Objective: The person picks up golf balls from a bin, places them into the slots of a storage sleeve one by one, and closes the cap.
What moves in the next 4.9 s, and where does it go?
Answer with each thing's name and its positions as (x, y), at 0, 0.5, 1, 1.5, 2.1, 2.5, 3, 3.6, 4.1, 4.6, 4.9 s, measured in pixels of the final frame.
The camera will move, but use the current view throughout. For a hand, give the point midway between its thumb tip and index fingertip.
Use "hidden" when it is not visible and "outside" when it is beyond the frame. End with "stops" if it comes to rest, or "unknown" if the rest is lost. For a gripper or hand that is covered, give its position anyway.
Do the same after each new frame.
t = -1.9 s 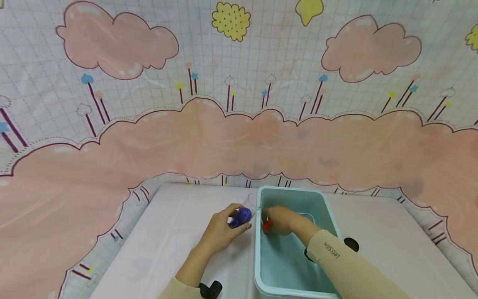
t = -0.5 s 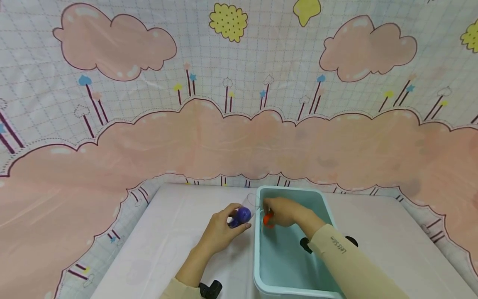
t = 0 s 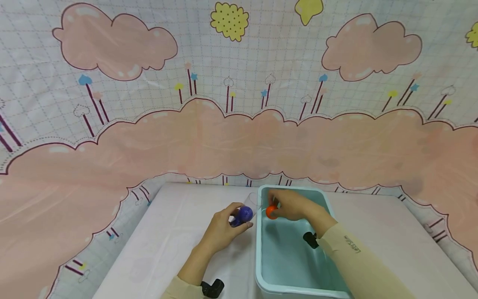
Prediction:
orange golf ball: (271, 212) (271, 205) (272, 196) (271, 193) (262, 197) (260, 198) (259, 200) (259, 201) (259, 201) (254, 207) (253, 208)
right hand: (265, 210) (265, 203) (267, 196) (266, 192) (255, 196) (253, 198) stops

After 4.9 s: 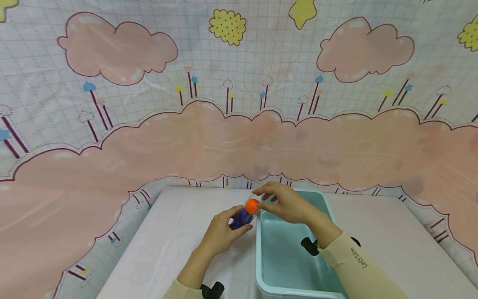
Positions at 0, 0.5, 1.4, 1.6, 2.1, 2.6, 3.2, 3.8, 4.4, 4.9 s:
black round cap: (356, 242) (356, 242) (356, 242) (356, 242) (356, 242) (356, 242) (356, 242) (356, 242) (356, 242) (348, 235)
right hand: (251, 200) (254, 197) (271, 198) (281, 199) (305, 195) (322, 199) (333, 208) (344, 216) (341, 228) (340, 233)

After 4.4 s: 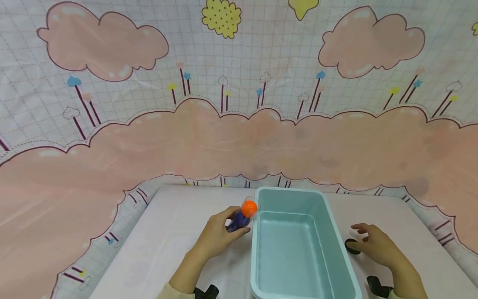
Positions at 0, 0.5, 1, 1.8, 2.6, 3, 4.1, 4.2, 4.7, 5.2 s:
black round cap: (353, 246) (351, 243) (351, 243) (351, 247) (352, 242) (350, 242) (350, 237) (349, 236) (345, 231) (348, 221)
right hand: (343, 233) (343, 238) (341, 241) (340, 244) (340, 237) (339, 238) (340, 236) (339, 234) (340, 230) (345, 223)

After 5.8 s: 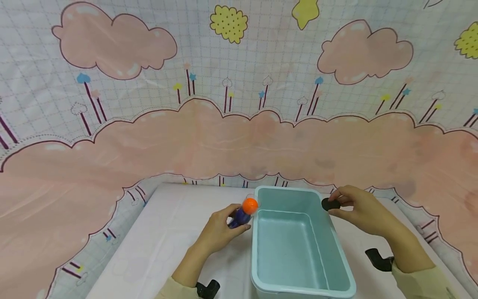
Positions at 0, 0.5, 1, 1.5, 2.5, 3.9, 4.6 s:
orange golf ball: (249, 206) (249, 207) (250, 206) (249, 207) (249, 207) (246, 204) (237, 207)
black round cap: (330, 204) (302, 199) (280, 195) (263, 197) (254, 199) (250, 196) (240, 199)
right hand: (324, 208) (295, 201) (272, 197) (254, 200) (246, 202) (241, 197) (233, 202)

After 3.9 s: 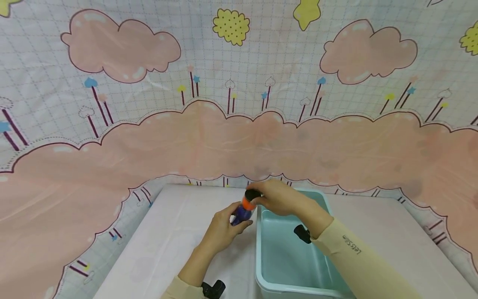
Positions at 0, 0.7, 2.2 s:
orange golf ball: (249, 203) (240, 206) (232, 212)
clear storage sleeve with blue balls: (243, 212) (238, 215) (233, 220)
black round cap: (252, 195) (243, 198) (232, 203)
left hand: (245, 212) (239, 213) (232, 216)
right hand: (244, 197) (236, 201) (234, 210)

